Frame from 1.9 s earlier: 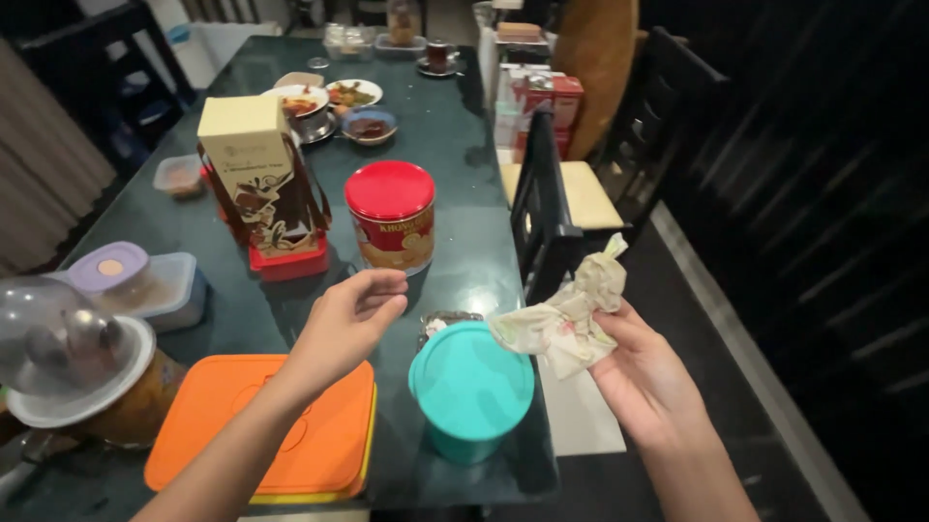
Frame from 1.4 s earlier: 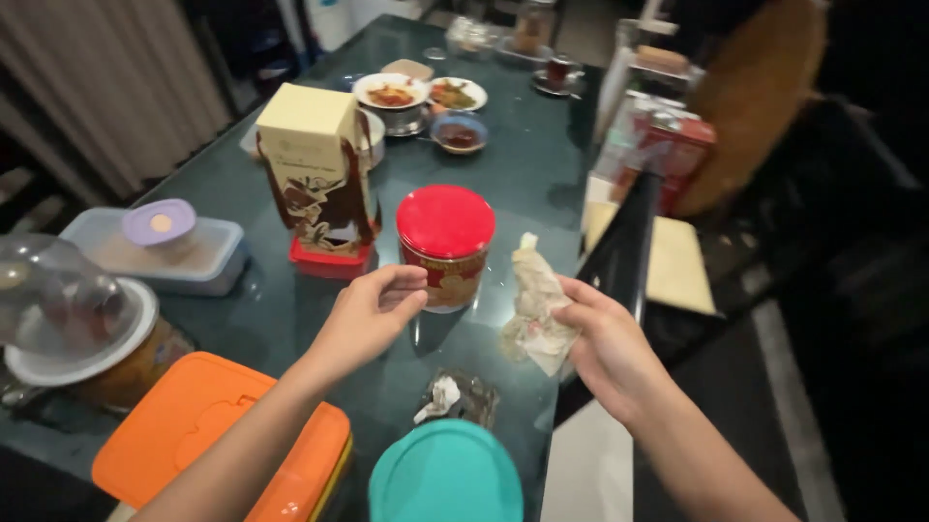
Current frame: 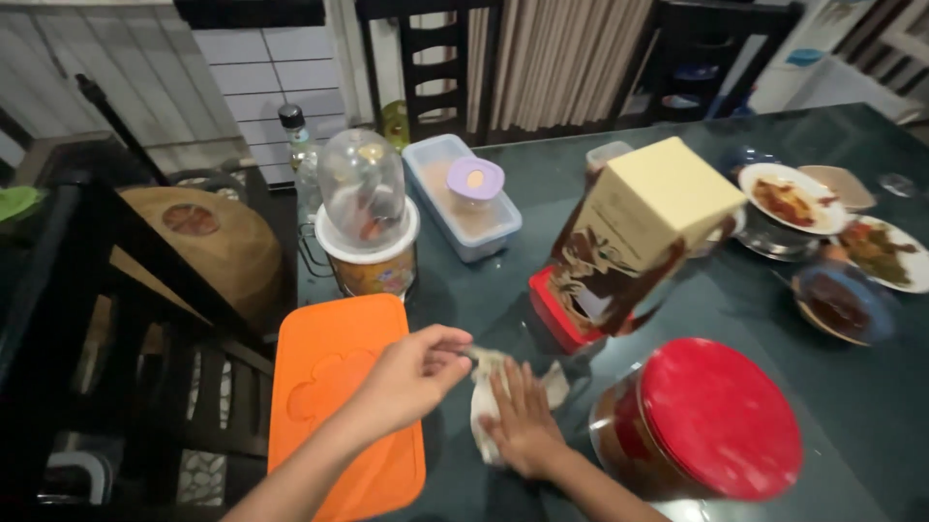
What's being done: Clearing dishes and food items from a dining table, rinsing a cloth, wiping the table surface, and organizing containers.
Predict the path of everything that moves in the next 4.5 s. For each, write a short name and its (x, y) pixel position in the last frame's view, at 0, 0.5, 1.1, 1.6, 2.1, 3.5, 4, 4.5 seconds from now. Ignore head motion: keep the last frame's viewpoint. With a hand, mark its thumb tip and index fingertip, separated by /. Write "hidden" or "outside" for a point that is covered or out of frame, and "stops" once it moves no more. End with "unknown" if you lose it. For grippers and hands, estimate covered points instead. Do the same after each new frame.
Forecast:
white wiping cloth: (504, 399) (482, 293) (558, 498) hidden hidden outside outside outside
red biscuit tin: (700, 428) (700, 428) (700, 428) (700, 428) (689, 429) (513, 426) (505, 453) (505, 453)
tall cream gift box: (639, 239) (639, 239) (639, 239) (589, 232) (535, 231) (492, 270) stops
red-lidded shallow container: (563, 316) (563, 316) (563, 316) (542, 324) (509, 328) (487, 332) stops
left hand: (465, 362)/(473, 345) (473, 360)/(477, 345) (537, 346)/(523, 327) (530, 322)/(513, 318) (479, 321)/(469, 325) (382, 303)/(383, 303) (389, 430)/(364, 420) outside
right hand: (482, 416)/(494, 374) (471, 315)/(490, 283) outside/(556, 496) (774, 494)/(757, 469) (749, 414)/(738, 384) (585, 423)/(563, 368) (755, 509)/(717, 487) outside

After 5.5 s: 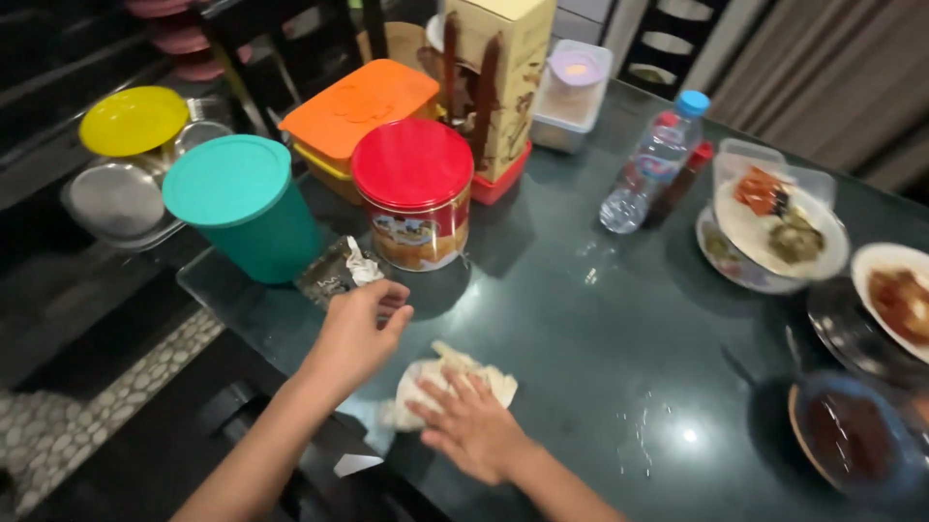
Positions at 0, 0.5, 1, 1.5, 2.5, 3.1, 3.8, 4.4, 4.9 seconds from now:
white wiping cloth: (447, 386) (541, 203) (518, 274) (457, 370) (593, 275) (593, 275) (450, 415) (606, 195) (649, 124)
water bottle with blue cap: (652, 165) (652, 165) (652, 165) (652, 165) (611, 141) (515, 151) (522, 155) stops
dark soy sauce bottle: (679, 184) (679, 184) (679, 184) (679, 184) (645, 169) (542, 167) stops
red chili sauce bottle: hidden hidden hidden hidden (646, 131) (553, 128) stops
left hand: (409, 309)/(409, 297) (408, 327)/(404, 317) (443, 334)/(440, 318) (538, 270)/(529, 260) (626, 174)/(582, 134) (532, 180)/(475, 152) (506, 263)/(481, 243) (524, 291)/(507, 262) (543, 305)/(530, 277)
right hand: (424, 436)/(406, 405) (517, 208)/(513, 195) (484, 300)/(489, 267) (446, 423)/(438, 389) (667, 142)/(625, 150) (560, 154)/(552, 154) (415, 483)/(408, 433) (578, 202)/(586, 187) (618, 116)/(632, 113)

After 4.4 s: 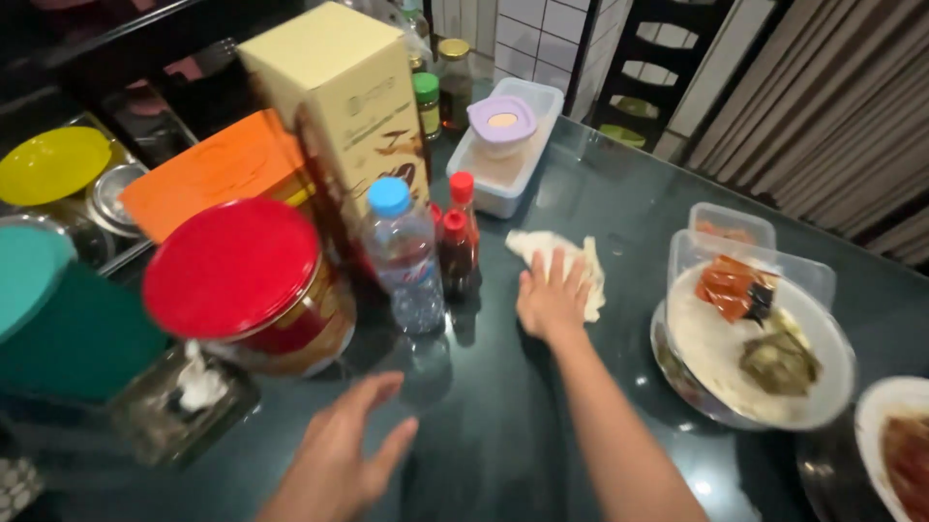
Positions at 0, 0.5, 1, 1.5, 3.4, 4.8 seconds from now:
white wiping cloth: (559, 267) (618, 176) (678, 182) (672, 193) outside (645, 456)
left hand: (410, 425)/(399, 377) (456, 425)/(450, 377) (512, 346)/(508, 300) (498, 342)/(491, 299) (432, 493)/(432, 444) outside/(669, 516)
right hand: (524, 275)/(538, 253) (580, 166)/(601, 160) (624, 164)/(666, 169) (615, 177)/(663, 182) outside outside

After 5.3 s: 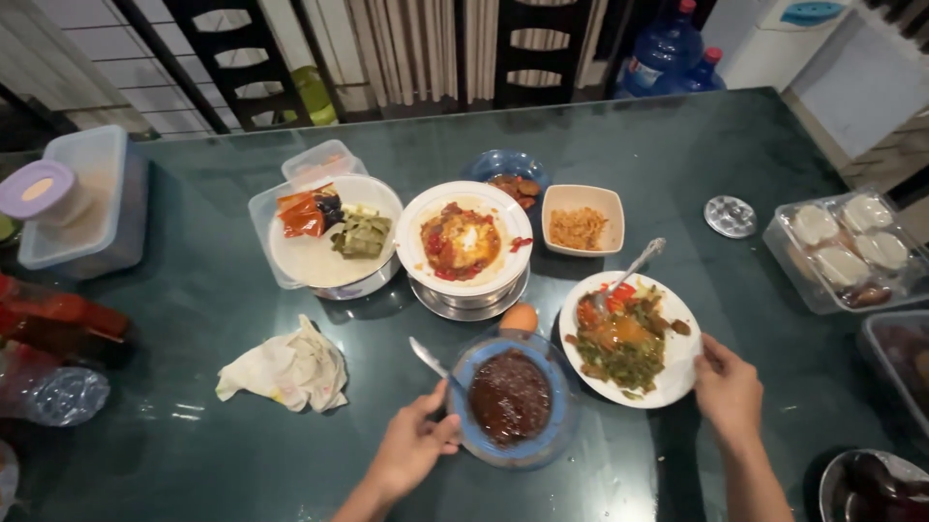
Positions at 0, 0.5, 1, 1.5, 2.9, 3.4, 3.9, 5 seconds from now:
blue bowl of dark sauce: (511, 397) (572, 410) (572, 418) (572, 418) hidden hidden hidden hidden
white plate of green vegetables: (630, 338) (680, 360) (685, 350) (685, 350) hidden hidden hidden hidden
white plate of chili egg on steel bowl: (463, 241) (463, 241) (460, 244) (466, 251) (590, 262) stops
beige square bowl: (582, 220) (582, 220) (582, 221) (623, 244) hidden hidden hidden hidden
white bowl with clear lid and packets: (334, 233) (334, 233) (334, 233) (334, 233) (358, 235) (431, 239) stops
small clear food container: (319, 162) (319, 162) (319, 162) (319, 162) (319, 162) (319, 162) (324, 179) (300, 245)
left hand: (457, 418)/(447, 383) (514, 420)/(506, 382) (420, 307)/(406, 301) (435, 308)/(430, 296) (274, 282)/(274, 273) (307, 209)/(311, 215) (317, 208)/(326, 219) (276, 218)/(248, 194)
right hand: (703, 362)/(701, 339) (762, 385)/(760, 359) (624, 242)/(630, 225) (665, 256)/(656, 229) (434, 215)/(434, 205) (487, 194)/(478, 174) (431, 197)/(427, 173) (328, 232)/(338, 213)

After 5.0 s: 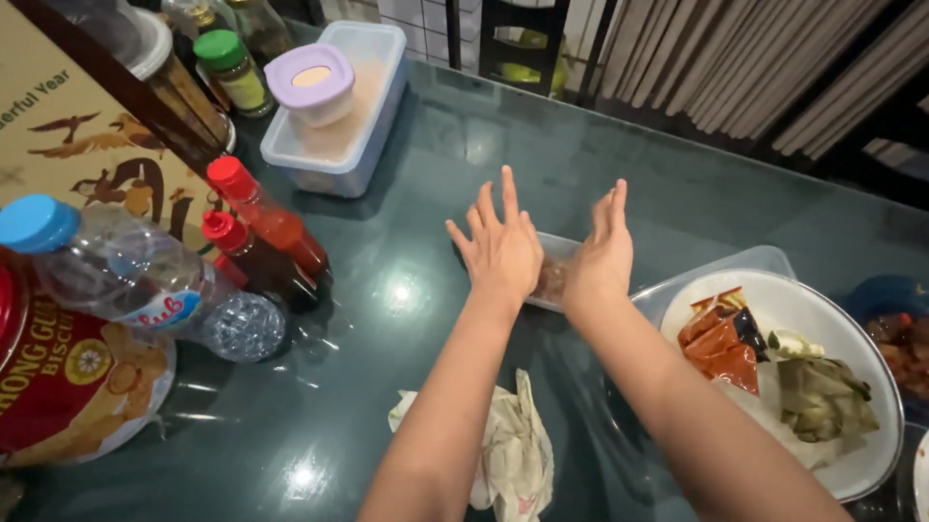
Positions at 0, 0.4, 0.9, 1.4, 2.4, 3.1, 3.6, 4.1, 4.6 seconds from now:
white wiping cloth: (505, 449) (505, 449) (505, 449) (505, 449) (471, 416) (481, 415) (484, 344) (483, 385) outside
small clear food container: (553, 274) (546, 276) (471, 228) (351, 134) (311, 129) stops
left hand: (521, 214)/(504, 171) (518, 227)/(496, 238) (434, 235)/(438, 256) (310, 147)/(330, 162) (303, 135)/(283, 142) (375, 133)/(321, 137) (385, 138)/(329, 138) (392, 139)/(343, 133) (422, 323)/(391, 281)
right hand: (587, 269)/(601, 246) (581, 259)/(588, 229) (607, 245)/(597, 195) (481, 359)/(476, 325) (472, 486)/(451, 443) (468, 503)/(456, 434) (463, 400)/(458, 347) (440, 452)/(459, 380) (472, 508)/outside

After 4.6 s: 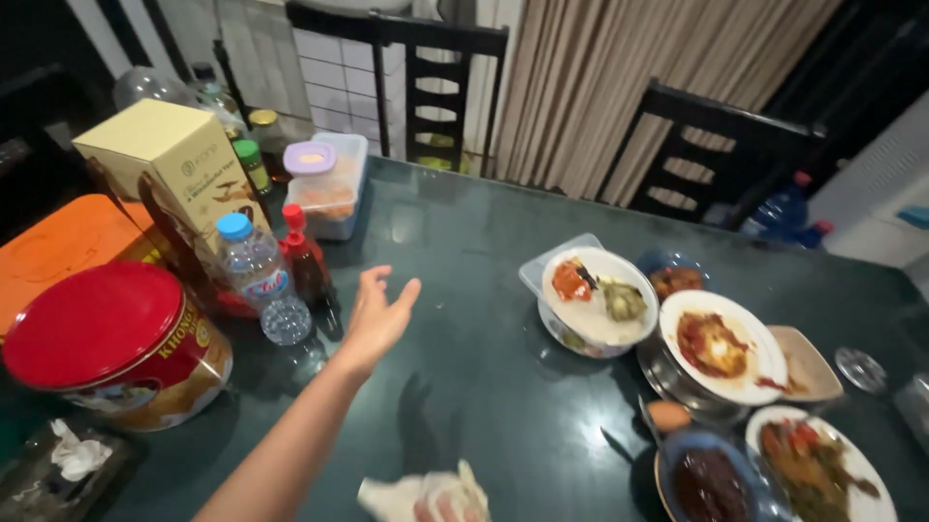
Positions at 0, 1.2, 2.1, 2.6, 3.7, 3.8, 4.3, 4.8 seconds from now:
white wiping cloth: (428, 496) (509, 204) (515, 345) outside (570, 445) (570, 445) (562, 443) (521, 388)
white bowl with clear lid and packets: (595, 299) (595, 299) (595, 299) (595, 299) (599, 297) (600, 296) (595, 296) (524, 274)
left hand: (416, 285)/(389, 273) (393, 311)/(380, 300) (411, 367)/(399, 353) (466, 431)/(451, 411) (561, 326)/(551, 329) (565, 324)/(551, 327) (558, 329)/(538, 305) (488, 307)/(478, 281)
right hand: (451, 461)/(413, 508) (469, 195)/(497, 194) (471, 376)/(500, 344) outside (528, 493)/(556, 438) (527, 493)/(555, 437) (523, 493)/(549, 437) (495, 430)/(506, 383)

